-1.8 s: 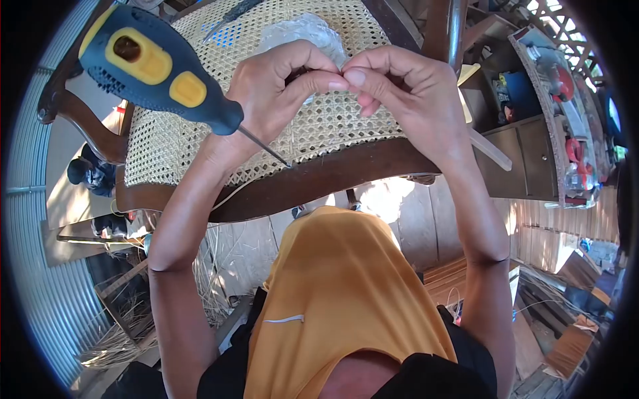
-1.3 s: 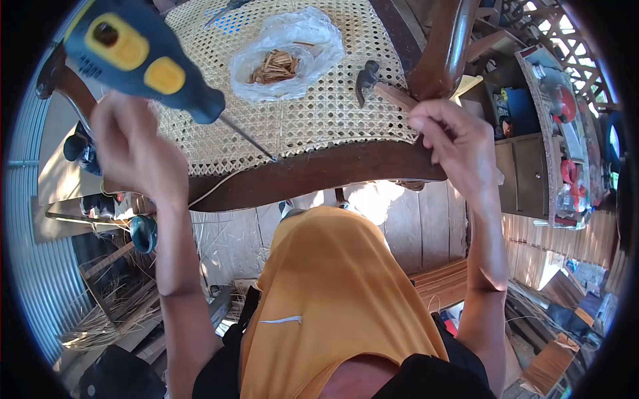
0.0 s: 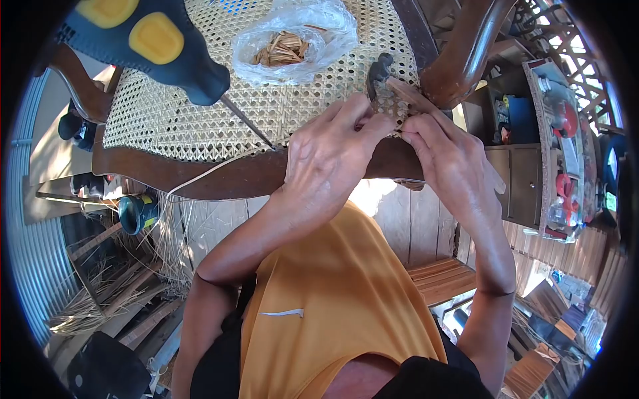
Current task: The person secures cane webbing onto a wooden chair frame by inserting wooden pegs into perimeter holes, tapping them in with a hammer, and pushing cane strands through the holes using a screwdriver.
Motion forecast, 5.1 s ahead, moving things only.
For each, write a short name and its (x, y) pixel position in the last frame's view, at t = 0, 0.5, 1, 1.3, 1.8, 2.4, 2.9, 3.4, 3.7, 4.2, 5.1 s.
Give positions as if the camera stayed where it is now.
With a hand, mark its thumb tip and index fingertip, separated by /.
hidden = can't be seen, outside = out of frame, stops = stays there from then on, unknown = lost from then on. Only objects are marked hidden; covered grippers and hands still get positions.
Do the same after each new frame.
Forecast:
claw hammer with wooden handle: (423, 105) (434, 116) (466, 171) (473, 171) (460, 168) (451, 175) (466, 174) (469, 161) (473, 152) (473, 143) (468, 155)
small wooden peg: (397, 133) hidden hidden hidden hidden hidden (400, 108) (414, 126) (412, 124) (412, 126) hidden
left hand: (372, 132)/(382, 125) (369, 134)/(376, 130) (371, 134)/(376, 129) (372, 136)/(377, 131) (375, 134)/(375, 126) (337, 113)/(352, 85) (386, 116)/(386, 108) (402, 127)/(404, 119) (402, 126)/(402, 120) (405, 130)/(404, 125) (337, 159)/(346, 130)
right hand: (417, 142)/(420, 136) (456, 146)/(465, 121) (473, 224)/(487, 192) (472, 224)/(489, 193) (465, 221)/(477, 191) (458, 217)/(470, 191) (464, 215)/(480, 190) (479, 207)/(486, 178) (485, 201)/(492, 172) (499, 198)/(503, 166) (476, 199)/(484, 173)

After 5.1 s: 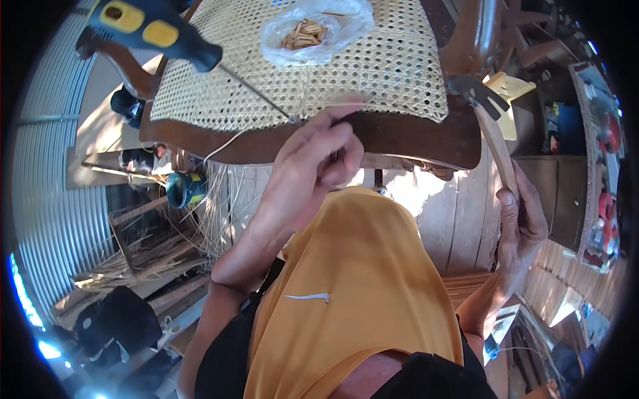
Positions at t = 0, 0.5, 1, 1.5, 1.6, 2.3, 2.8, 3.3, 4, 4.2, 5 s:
claw hammer with wooden handle: (494, 140) (415, 176) (420, 171) (402, 89) (409, 83) (434, 83) (449, 84) (453, 102) stops
long thin cane strand: (218, 151) (239, 124) (300, 63) (242, 135) (245, 130) (363, 3) outside stops
left hand: (346, 129)/(362, 106) (279, 144)/(298, 111) (292, 95)/(317, 53) unknown
right hand: (504, 191)/(514, 163) (462, 210)/(464, 182) (459, 209)/(463, 180) (446, 147)/(452, 117) (449, 140)/(454, 111) unknown

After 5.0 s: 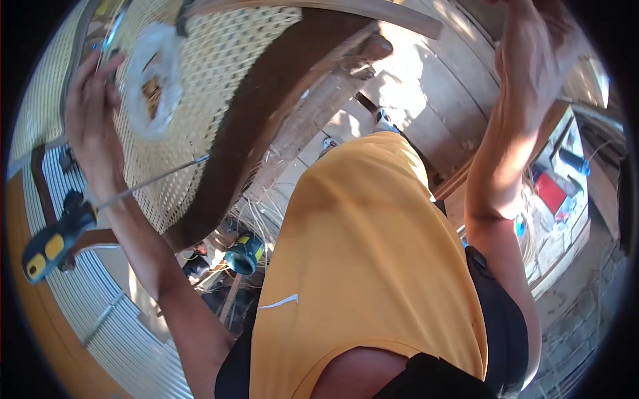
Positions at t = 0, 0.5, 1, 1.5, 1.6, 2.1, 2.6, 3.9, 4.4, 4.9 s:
left hand: (102, 80)/(100, 57) (132, 175)/(127, 153) (155, 184)/(148, 161) (155, 182)/(152, 159) (154, 183)/(152, 160) (141, 171)/(145, 144) (160, 175)/(155, 152) (159, 191)/(158, 174) (162, 191)/(155, 175) (170, 200)/(167, 203)

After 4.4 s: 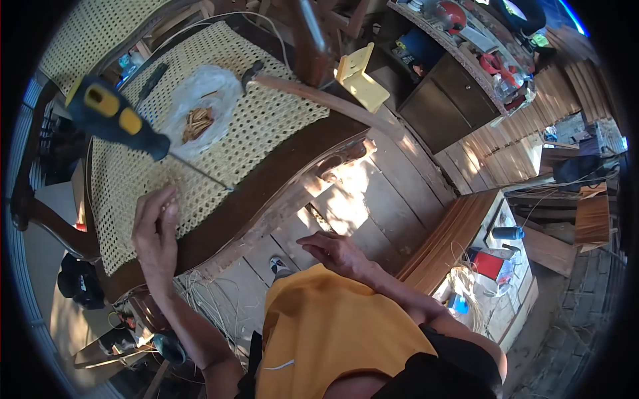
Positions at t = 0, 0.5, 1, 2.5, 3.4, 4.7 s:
black and yellow screwdriver: (138, 131) (138, 131) (138, 131) (138, 131) (169, 76) (139, 368)
left hand: (171, 205)/(168, 189) (175, 216)/(170, 218) (161, 211)/(154, 195) (163, 216)/(150, 209) (168, 212)/(160, 210) unknown
right hand: (307, 249)/(302, 239) (287, 234)/(289, 219) (299, 167)/(303, 146) (157, 130)/(165, 98) (193, 87)/(197, 64) unknown

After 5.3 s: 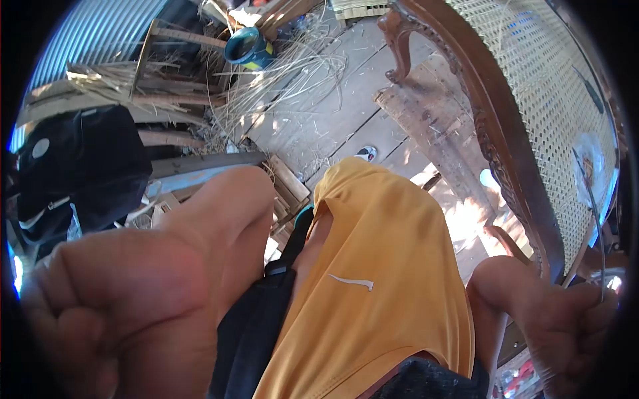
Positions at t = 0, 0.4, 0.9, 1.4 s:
black and yellow screwdriver: (602, 269) (582, 335) (535, 363) (532, 369)

